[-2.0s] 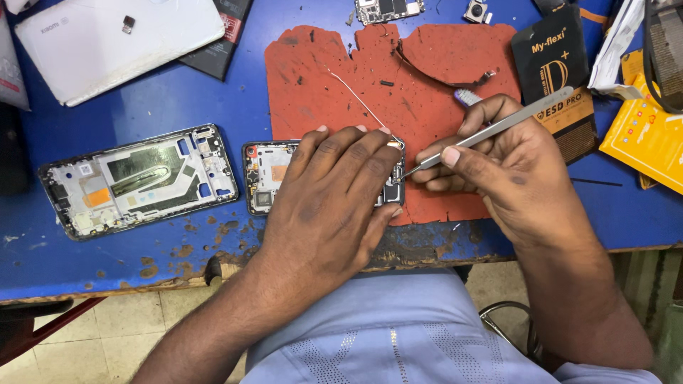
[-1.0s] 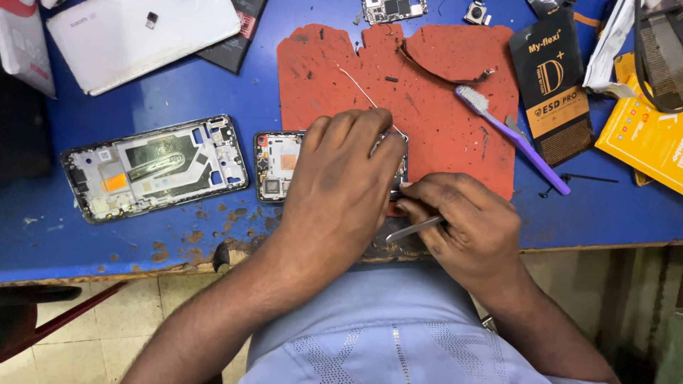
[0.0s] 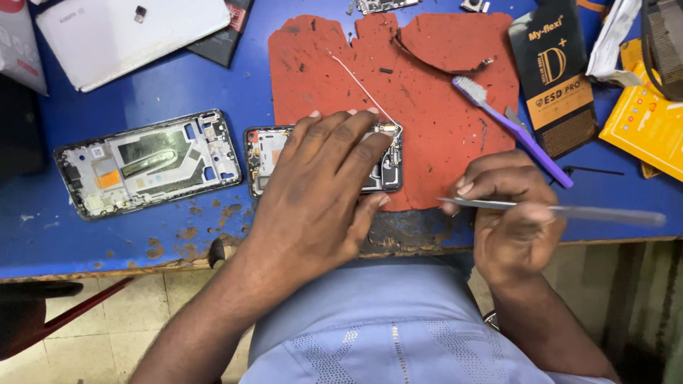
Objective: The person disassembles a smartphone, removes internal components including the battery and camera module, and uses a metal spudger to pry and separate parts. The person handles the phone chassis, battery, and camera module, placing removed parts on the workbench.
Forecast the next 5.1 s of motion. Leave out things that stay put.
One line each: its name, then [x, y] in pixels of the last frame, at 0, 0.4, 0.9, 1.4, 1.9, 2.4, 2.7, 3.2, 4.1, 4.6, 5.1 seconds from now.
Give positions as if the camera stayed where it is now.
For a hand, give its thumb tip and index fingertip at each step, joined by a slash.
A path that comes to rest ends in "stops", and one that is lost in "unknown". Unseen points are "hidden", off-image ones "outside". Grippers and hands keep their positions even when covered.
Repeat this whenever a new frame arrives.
metal tweezers: [550, 211] [483, 244] [476, 249] [541, 256] [520, 253] [491, 206] [427, 207] [415, 206] [416, 206] [406, 218] [412, 213]
black speaker module with white wire: [391, 174] [391, 174] [391, 174] [396, 178] [488, 199] [459, 167] [470, 151] stops
left hand: [381, 202]/[384, 138] [379, 199]/[385, 132] [386, 197]/[387, 154] [377, 194]/[382, 173] [403, 223]/[412, 202] [373, 188]/[384, 146] [372, 204]/[380, 158] [365, 200]/[374, 159] [355, 206]/[374, 159] [363, 199]/[372, 160] [360, 197]/[371, 158]
right hand: [531, 207]/[476, 191] [429, 212]/[439, 213] [426, 212]/[433, 211] [504, 228]/[496, 213] [482, 180]/[496, 178] [465, 165]/[463, 148] [397, 179]/[405, 157] [400, 169]/[402, 153] [418, 172]/[404, 149] [405, 177]/[396, 153] [395, 169]/[393, 152]

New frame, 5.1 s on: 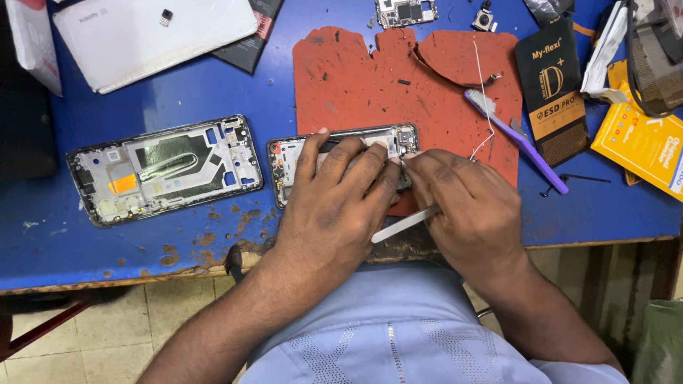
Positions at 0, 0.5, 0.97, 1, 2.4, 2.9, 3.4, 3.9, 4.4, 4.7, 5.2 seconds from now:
open phone chassis with black rim: [344, 166] [354, 165] [360, 168] [360, 168] [366, 162] [365, 163] [372, 161] [370, 160] [371, 160] [375, 167] [406, 142]
metal tweezers: [429, 213] [434, 206] [436, 207] [435, 206] [423, 205] [447, 212] [467, 114] [586, 49] [556, 80] [591, 74] [591, 74]
small circuit board with black wire: [406, 146] [406, 146] hidden hidden [420, 133] [417, 135] [417, 56] [394, 73] [394, 73] [394, 73] hidden
long black flex ribbon cable: [450, 81] [450, 81] [450, 81] [450, 81] [450, 81] [450, 81] [450, 81] [450, 81] [587, 24] outside outside
left hand: [377, 199]/[389, 162] [379, 180]/[396, 142] [398, 146]/[404, 131] [399, 147]/[403, 133] [400, 131]/[416, 113] [395, 123]/[426, 94] [386, 63]/[427, 28] [412, 140]/[399, 124] [390, 200]/[396, 110] [400, 165]/[393, 117] [417, 106]/[409, 61]
right hand: [411, 172]/[413, 156] [418, 173]/[422, 159] [420, 175]/[426, 159] [420, 175]/[427, 159] [429, 182]/[434, 151] [437, 172]/[443, 159] [436, 85]/[442, 70] [572, 54]/[592, 48] [523, 66]/[531, 50] outside outside

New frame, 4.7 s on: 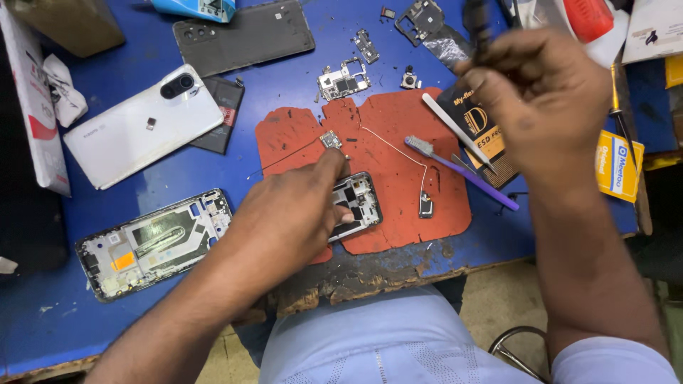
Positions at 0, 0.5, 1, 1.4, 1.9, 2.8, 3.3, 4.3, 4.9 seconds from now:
open phone chassis with black rim: [320, 215] [332, 192] [331, 191] [333, 190] [335, 193] [323, 198] [323, 207] [336, 207] [336, 206]
long black flex ribbon cable: [479, 27] [451, 21] [416, 71] [364, 174] [360, 178] [354, 189] [361, 206] [366, 205] [361, 202]
left hand: [346, 211]/[333, 174] [342, 163]/[329, 132] [337, 165]/[330, 128] [341, 163]/[347, 116] [340, 170]/[347, 124] [336, 157]/[342, 134] [347, 167]/[337, 139] [340, 179]/[337, 145] [339, 176]/[338, 143]
right hand: [469, 61]/[484, 46] [442, 68]/[450, 64] [413, 102]/[413, 102] [372, 151]/[362, 142] [365, 149]/[352, 140] [381, 161]/[348, 142] [349, 150]/[353, 135] [348, 148]/[361, 135] [347, 147]/[361, 137]

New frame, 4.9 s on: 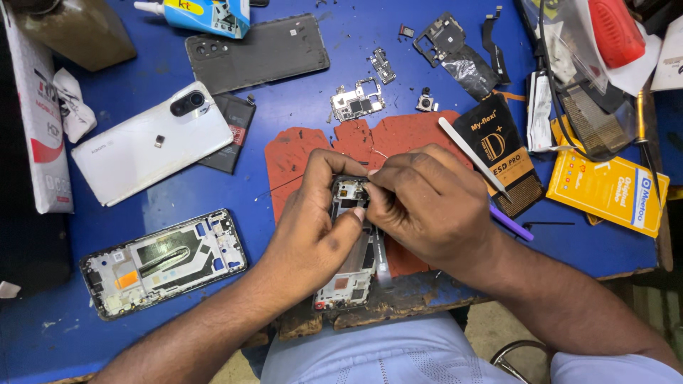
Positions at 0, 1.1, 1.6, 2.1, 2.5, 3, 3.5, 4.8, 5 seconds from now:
long black flex ribbon cable: [379, 245] [367, 239] [364, 244] [366, 242] [367, 242] [365, 245] [372, 245] [365, 245] [364, 244]
right hand: [365, 184]/[381, 176] [366, 187]/[382, 176] [367, 193]/[381, 182] [374, 190]/[381, 179] [387, 176]/[380, 167] [369, 192]/[379, 181] [367, 187]/[389, 185] [379, 189]/[381, 179] [383, 181]/[381, 172]

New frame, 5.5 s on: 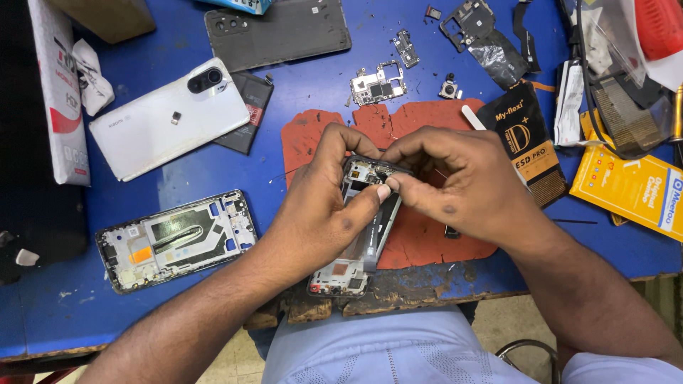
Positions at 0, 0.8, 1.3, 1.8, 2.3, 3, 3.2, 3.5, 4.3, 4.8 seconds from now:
open phone chassis with black rim: [357, 227] [356, 229] [353, 230] [356, 230] [356, 233] [318, 192] [314, 194] [323, 203] [343, 228] [346, 239]
long black flex ribbon cable: [376, 226] [370, 231] [374, 230] [375, 231] [377, 239] [334, 191] [330, 191] [338, 205] [359, 227] [363, 237]
left hand: [384, 189]/[367, 159] [380, 198]/[368, 164] [385, 193]/[369, 159] [375, 197]/[369, 164] [381, 204]/[371, 169] [330, 150]/[325, 111] [329, 149]/[319, 112] [340, 163]/[335, 131] [364, 191]/[365, 161] [366, 206]/[373, 179]
right hand: [395, 183]/[389, 158] [390, 188]/[387, 172] [396, 182]/[381, 165] [383, 183]/[391, 170] [391, 186]/[392, 178] [486, 99]/[481, 90] [455, 118]/[459, 110] [448, 149]/[452, 134] [439, 237]/[457, 228] [452, 233]/[456, 225]

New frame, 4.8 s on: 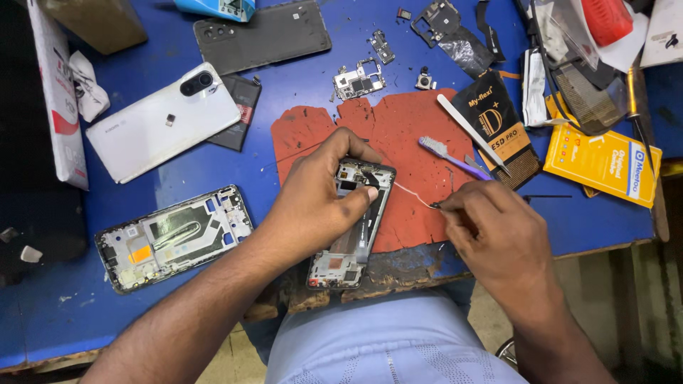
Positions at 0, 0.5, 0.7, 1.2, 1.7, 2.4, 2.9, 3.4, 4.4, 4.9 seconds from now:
black speaker module with white wire: [445, 206] [446, 204] [500, 177] [385, 180] [381, 177] [385, 175] [394, 182] [394, 180] [392, 180] [387, 177]
long black flex ribbon cable: [366, 221] [368, 222] [368, 223] [368, 227] [368, 227] [369, 225] [377, 227] [377, 232] [376, 230] [366, 227]
left hand: [366, 191]/[371, 166] [371, 192]/[370, 167] [367, 192]/[373, 164] [375, 196]/[376, 168] [376, 194]/[377, 166] [376, 193]/[378, 166] [383, 198]/[385, 169] [391, 191]/[387, 175] [393, 189]/[384, 175] [381, 178]/[372, 164]
right hand: [450, 214]/[453, 205] [448, 216]/[453, 201] [494, 191]/[515, 185] [394, 196]/[398, 184] [390, 195]/[392, 179] [392, 198]/[393, 180] [404, 194]/[402, 171] [404, 192]/[406, 183] [403, 185]/[399, 179] [409, 181]/[391, 167]

